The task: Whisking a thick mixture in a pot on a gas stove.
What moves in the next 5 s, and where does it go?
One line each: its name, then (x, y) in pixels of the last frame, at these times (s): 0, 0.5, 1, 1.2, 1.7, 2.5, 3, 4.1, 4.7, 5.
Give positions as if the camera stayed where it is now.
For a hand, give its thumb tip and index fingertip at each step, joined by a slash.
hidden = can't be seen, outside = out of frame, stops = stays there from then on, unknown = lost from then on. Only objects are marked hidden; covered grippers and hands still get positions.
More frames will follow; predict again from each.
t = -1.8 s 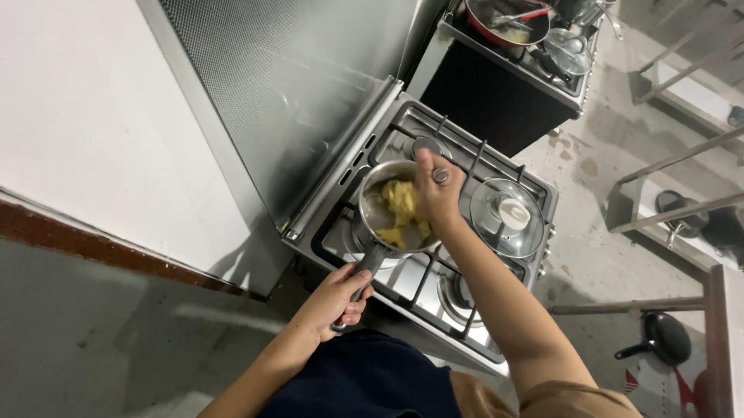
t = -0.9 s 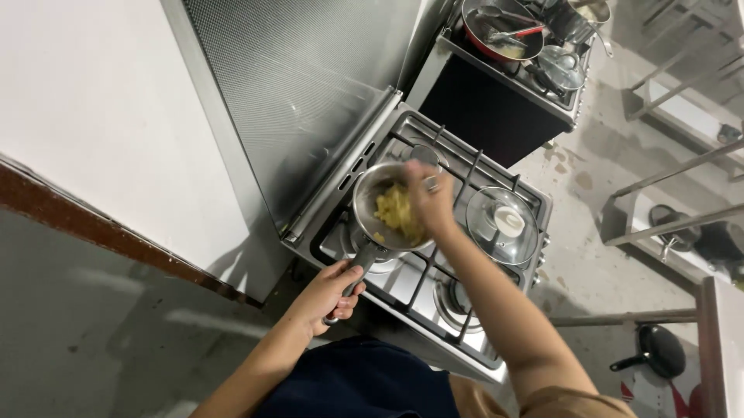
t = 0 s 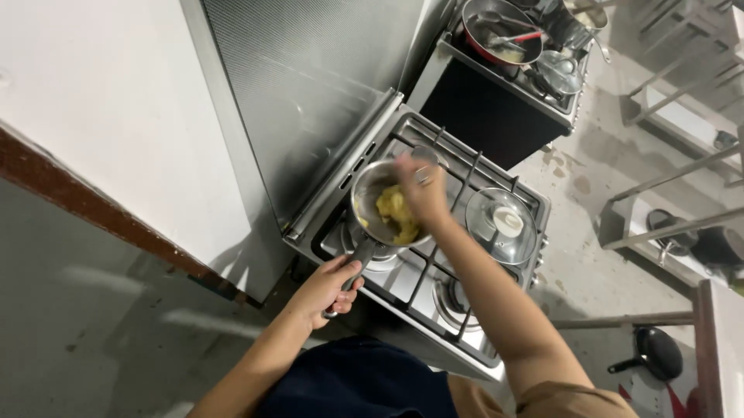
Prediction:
steel saucepan with dark handle: (392, 207) (395, 211) (394, 214) (398, 216) (390, 210) (395, 214) (409, 222) (396, 216) (383, 194) (380, 193)
metal wire whisk: (408, 197) (394, 211) (410, 208) (404, 204) (433, 191) (428, 199) (452, 203) (434, 244) (423, 230) (415, 234)
left hand: (357, 267)/(360, 268) (359, 266)/(360, 268) (358, 266)/(361, 269) (359, 269)/(361, 272) (364, 278)/(363, 286) (372, 289)/(368, 293) (383, 298)/(374, 294) (369, 293)/(359, 289) (362, 275)/(356, 287) (357, 268)/(352, 279)
right hand: (401, 163)/(395, 179) (373, 178)/(373, 193) (399, 168)/(391, 181) (415, 150)/(413, 179) (472, 144)/(453, 169) (456, 166)/(447, 194) (494, 176)/(473, 196) (468, 251)/(463, 247) (447, 264)/(438, 236) (429, 272)/(424, 244)

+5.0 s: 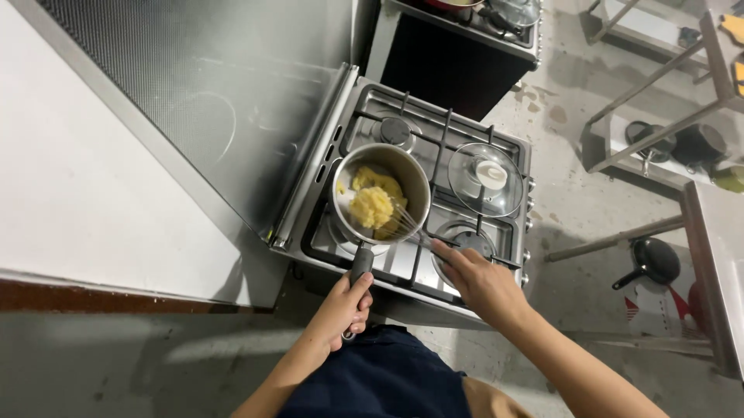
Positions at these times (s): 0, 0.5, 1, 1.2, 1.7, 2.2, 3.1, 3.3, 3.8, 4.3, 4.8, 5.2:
steel saucepan with dark handle: (380, 195) (365, 198) (374, 195) (375, 195) (371, 195) (397, 190) (397, 190) (397, 190) (376, 207) (375, 212) (400, 215) (404, 223)
metal wire whisk: (423, 232) (416, 231) (419, 224) (423, 217) (414, 207) (423, 202) (418, 211) (417, 197) (400, 221) (387, 235) (428, 221) (444, 236)
left hand: (369, 275)/(366, 286) (360, 271)/(361, 274) (364, 263)/(366, 267) (363, 261)/(364, 264) (331, 263)/(336, 260) (305, 270)/(300, 254) (309, 280)/(301, 266) (320, 279)/(309, 263) (335, 283)/(322, 254) (359, 301)/(357, 285) (384, 313)/(377, 282) (388, 318)/(376, 290)
right hand: (444, 270)/(434, 241) (440, 273)/(435, 243) (442, 268)/(438, 240) (443, 262)/(440, 234) (437, 250)/(430, 223) (445, 240)/(436, 216) (438, 230)/(434, 213) (438, 219)/(433, 202) (414, 225)/(400, 219) (402, 244)/(391, 233) (434, 230)/(431, 220) (460, 248)/(447, 232)

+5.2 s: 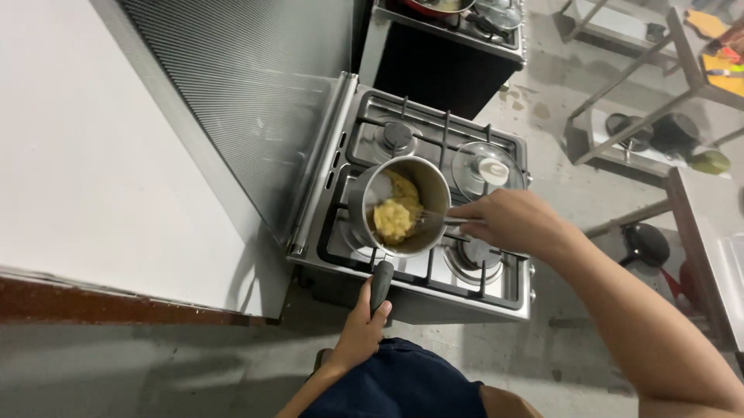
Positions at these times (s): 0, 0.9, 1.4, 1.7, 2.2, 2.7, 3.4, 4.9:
steel saucepan with dark handle: (402, 207) (403, 199) (398, 197) (395, 196) (388, 195) (380, 195) stops
metal wire whisk: (442, 219) (428, 237) (418, 224) (427, 229) (428, 230) (425, 219) (406, 231) (406, 230)
left hand: (389, 302)/(377, 274) (389, 298)/(376, 268) (381, 292)/(373, 267) (379, 290)/(371, 267) (371, 289)/(364, 267) (346, 261)/(344, 252) (368, 200)/(361, 192) (355, 193)/(353, 186)
right hand: (458, 231)/(446, 215) (442, 247)/(438, 254) (431, 231)/(418, 242) (445, 248)/(436, 230) (445, 252)/(440, 227) (451, 246)/(440, 232) (435, 256)/(420, 245) (436, 255)/(421, 244)

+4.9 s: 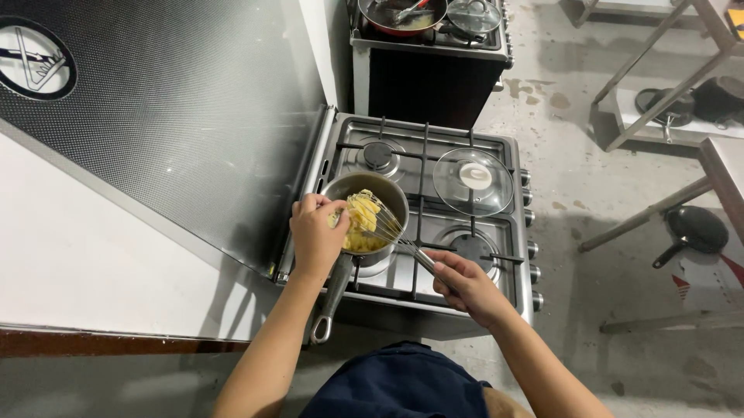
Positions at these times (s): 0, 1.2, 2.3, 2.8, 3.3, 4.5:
steel saucepan with dark handle: (365, 216) (365, 216) (365, 216) (365, 216) (357, 223) (381, 223)
metal wire whisk: (403, 243) (402, 243) (406, 242) (401, 231) (405, 239) (403, 228)
left hand: (348, 214)/(345, 208) (354, 216)/(347, 208) (346, 212)/(339, 199) (341, 253)/(329, 233) (347, 292)/(352, 286) (379, 307)/(383, 309)
right hand: (437, 265)/(422, 254) (440, 261)/(420, 258) (442, 259)/(421, 258) (426, 258)/(417, 248) (431, 260)/(429, 246) (408, 232)/(416, 232)

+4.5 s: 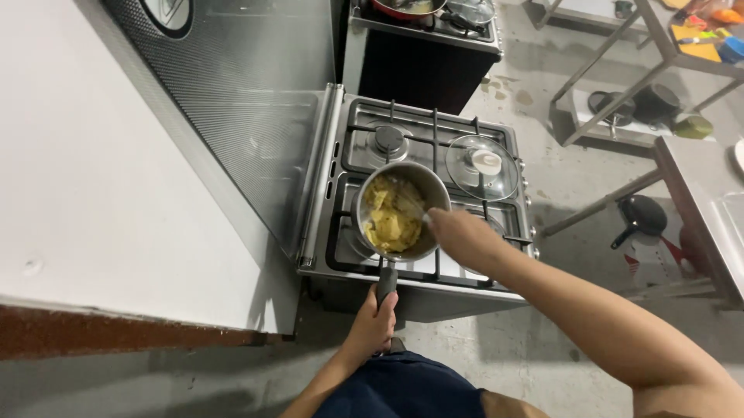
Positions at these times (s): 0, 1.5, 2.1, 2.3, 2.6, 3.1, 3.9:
steel saucepan with dark handle: (401, 211) (405, 207) (398, 202) (378, 202) (379, 202) (373, 191) (368, 196)
metal wire whisk: (425, 216) (430, 223) (406, 244) (408, 234) (409, 232) (402, 224) (397, 226)
left hand: (397, 294)/(397, 297) (391, 291)/(390, 289) (380, 284)/(381, 287) (363, 278)/(369, 284) (351, 272)/(359, 276) (330, 260)/(338, 259) (316, 260)/(310, 250)
right hand: (433, 220)/(437, 221) (448, 229)/(457, 233) (423, 255)/(414, 267) (431, 255)/(420, 266) (434, 256)/(421, 263) (428, 242)/(415, 250) (423, 239)/(411, 252)

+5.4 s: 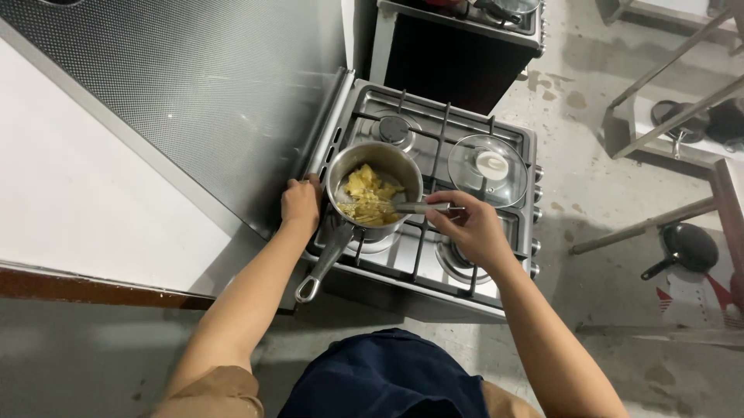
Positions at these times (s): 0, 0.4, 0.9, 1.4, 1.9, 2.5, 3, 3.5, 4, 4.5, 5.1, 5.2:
steel saucepan with dark handle: (374, 189) (374, 189) (374, 189) (374, 189) (374, 189) (394, 193) (389, 198) (380, 197) stops
metal wire whisk: (401, 208) (403, 209) (405, 222) (420, 218) (407, 219) (433, 181) (423, 199) (408, 188) (407, 193) (407, 190) (414, 181) (418, 177)
left hand: (310, 192)/(306, 180) (309, 188)/(312, 169) (326, 209)/(324, 182) outside (371, 227)/(363, 212) (363, 252)/(350, 235) (360, 257)/(362, 254) stops
right hand: (430, 215)/(428, 201) (433, 217)/(432, 203) (434, 236)/(432, 223) (452, 232)/(451, 219) (422, 232)/(423, 216) (463, 125)/(452, 163) (437, 151)/(432, 185) (424, 144)/(416, 176) (409, 144)/(411, 175) (417, 134)/(412, 168) (421, 117)/(420, 153) (436, 115)/(429, 147)

